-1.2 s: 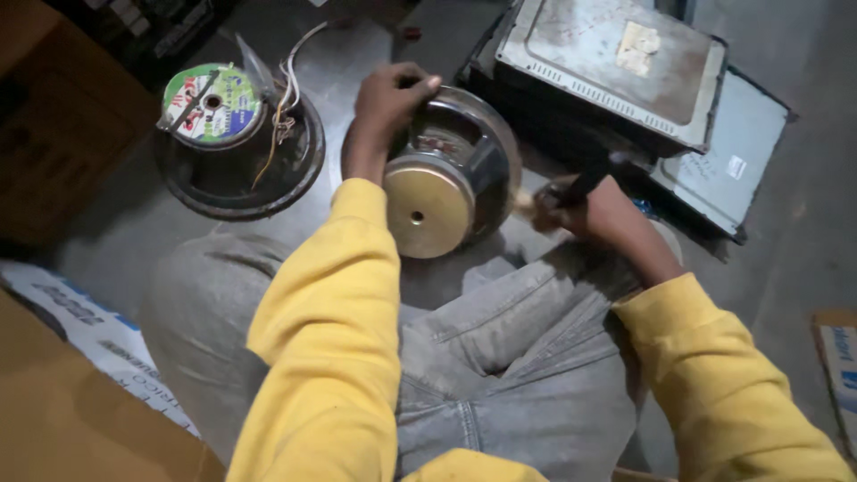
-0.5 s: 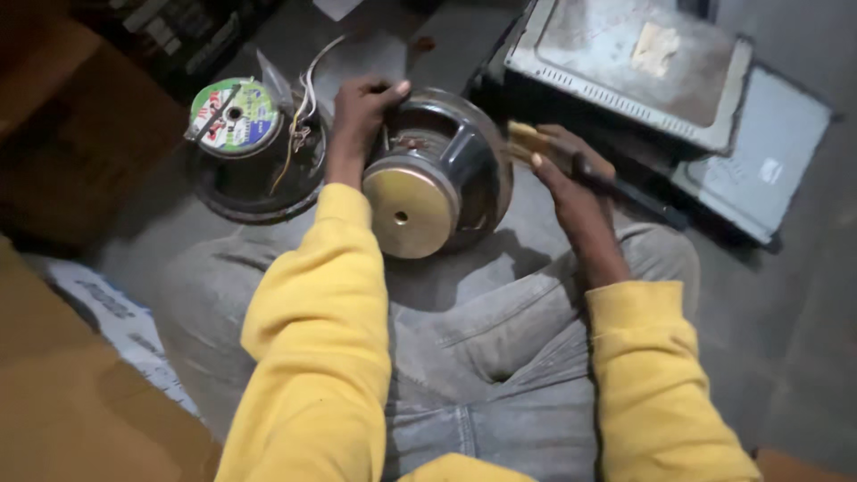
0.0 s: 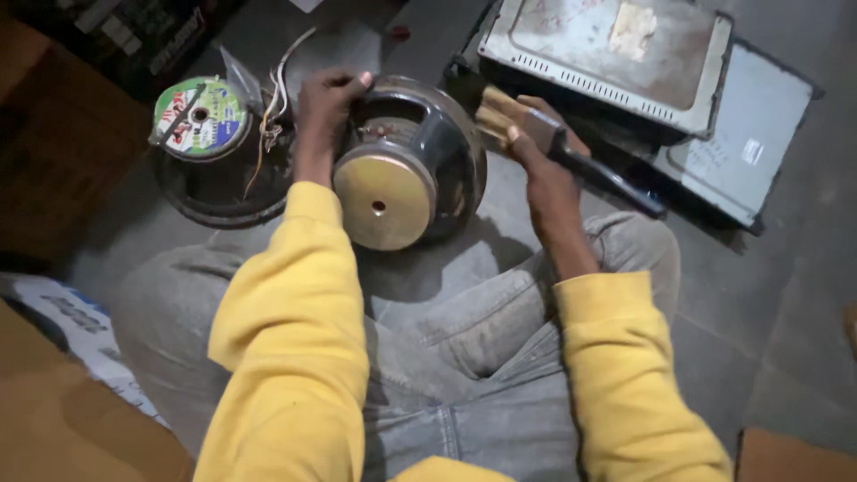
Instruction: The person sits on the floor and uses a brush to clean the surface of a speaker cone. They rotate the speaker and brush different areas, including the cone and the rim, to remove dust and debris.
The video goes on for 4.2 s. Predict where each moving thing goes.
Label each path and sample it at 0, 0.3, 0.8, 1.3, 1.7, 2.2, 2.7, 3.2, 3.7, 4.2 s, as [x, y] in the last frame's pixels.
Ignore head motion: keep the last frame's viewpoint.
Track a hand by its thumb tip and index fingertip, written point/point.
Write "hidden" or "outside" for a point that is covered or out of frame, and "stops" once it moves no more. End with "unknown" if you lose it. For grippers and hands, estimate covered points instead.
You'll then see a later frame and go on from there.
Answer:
black speaker with gold magnet: [402, 169] [398, 164] [389, 164] [412, 132] [407, 128] [399, 138] [403, 160] [403, 160] [403, 160] [402, 148]
paintbrush with black handle: [556, 143] [485, 221] [488, 199] [575, 156] [615, 146] [628, 132] [564, 135] [445, 47] [419, 170] [488, 209]
left hand: [369, 80]/[364, 81] [355, 83]/[352, 87] [337, 89]/[334, 88] [446, 102]/[393, 68] [467, 101]/[402, 56] [450, 114]/[395, 61] [440, 91]/[385, 51] [318, 76]/[314, 67] [363, 109]/[350, 84] [384, 171]/[378, 88]
right hand: [505, 155]/[507, 139] [472, 226]/[474, 218] [465, 209]/[464, 204] [538, 141]/[536, 137] [584, 114]/[564, 125] [653, 103]/[618, 98] [580, 112]/[558, 106] [414, 59]/[406, 56] [418, 151]/[410, 156] [505, 181]/[490, 187]

